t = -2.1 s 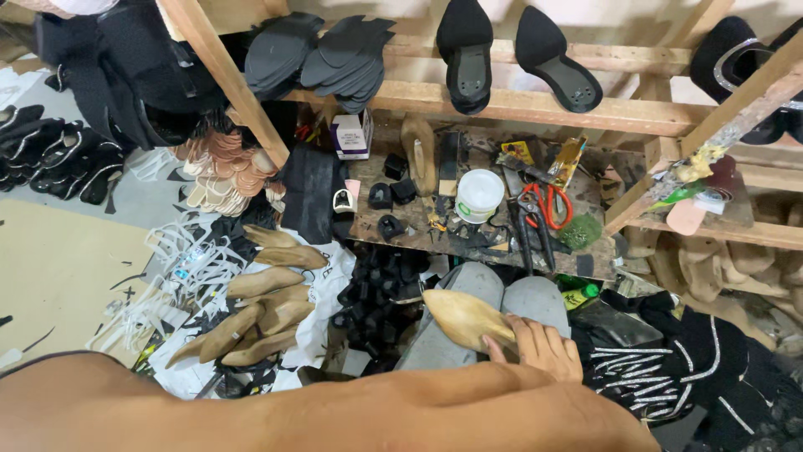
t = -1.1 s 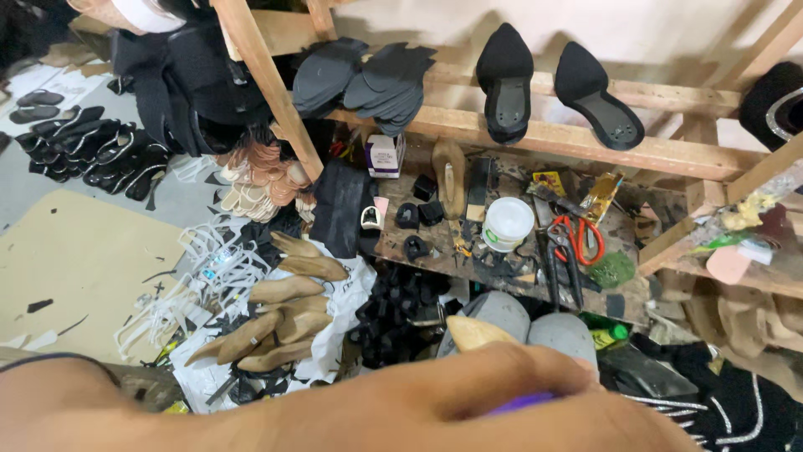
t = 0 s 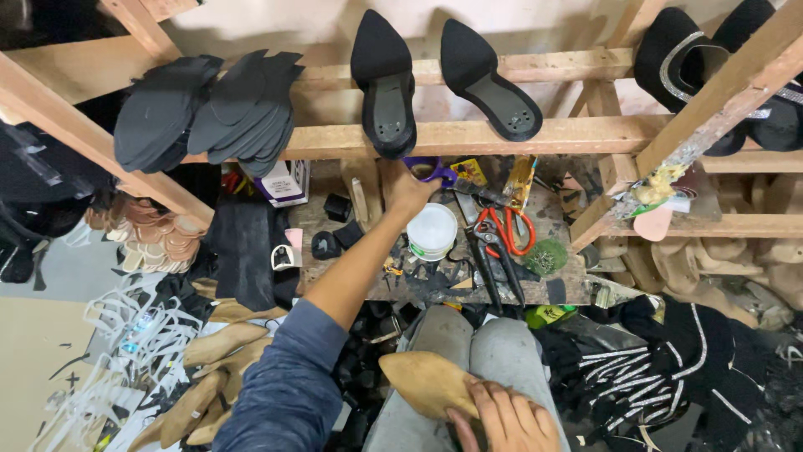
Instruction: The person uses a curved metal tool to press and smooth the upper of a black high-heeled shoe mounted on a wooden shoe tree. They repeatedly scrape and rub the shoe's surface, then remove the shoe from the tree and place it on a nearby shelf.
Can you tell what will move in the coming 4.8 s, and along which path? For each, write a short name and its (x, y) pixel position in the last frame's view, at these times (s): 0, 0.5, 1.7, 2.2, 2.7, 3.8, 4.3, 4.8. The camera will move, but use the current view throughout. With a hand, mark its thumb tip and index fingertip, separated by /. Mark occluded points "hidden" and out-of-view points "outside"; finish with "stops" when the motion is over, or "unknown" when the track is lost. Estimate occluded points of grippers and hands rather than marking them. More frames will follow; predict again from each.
wooden shoe last: (434, 384) (436, 382) (475, 367) (455, 389) (448, 374) (420, 427) (413, 428) (417, 378)
black pointed insole: (487, 79) (487, 79) (516, 52) (509, 298) (361, 395) (366, 384) hidden hidden
left hand: (451, 173)/(414, 142) (418, 241)/(395, 207) (413, 355)/(395, 329) (420, 369)/(422, 322) (305, 376)/(365, 342) outside/(427, 379) outside/(428, 384) (378, 355)/(425, 337)
right hand: (458, 415)/(476, 376) (458, 406)/(479, 374) (542, 102)/(547, 74) (556, 361)/(500, 345) (493, 415)/(474, 356) outside outside outside/(445, 422)

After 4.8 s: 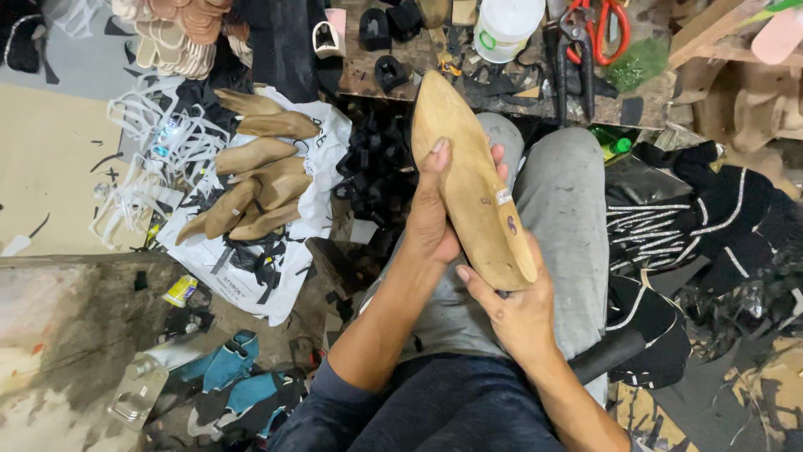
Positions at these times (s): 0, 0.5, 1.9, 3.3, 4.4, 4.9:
wooden shoe last: (469, 182) (463, 183) (502, 166) (535, 153) (464, 153) (463, 158)
black pointed insole: hidden hidden (521, 159) (543, 169) (486, 148) (498, 154)
left hand: (438, 145)/(484, 141) (435, 149)/(483, 143) (557, 182)/(606, 161) (494, 189)/(497, 137) (496, 181)/(497, 127) (498, 186)/(500, 130)
right hand: (460, 269)/(497, 220) (457, 279)/(503, 209) (597, 224)/(602, 185) (658, 48)/(652, 48) (503, 159)/(498, 139) (506, 139)/(506, 136)

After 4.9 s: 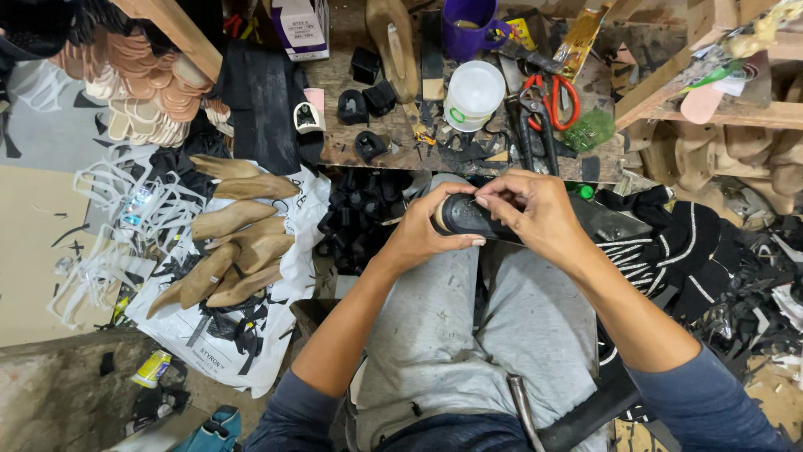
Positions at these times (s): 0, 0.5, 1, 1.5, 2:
right hand: (481, 202)/(480, 198) (476, 203)/(481, 197) (469, 217)/(474, 206) (485, 190)/(483, 190) (477, 198)/(481, 191)

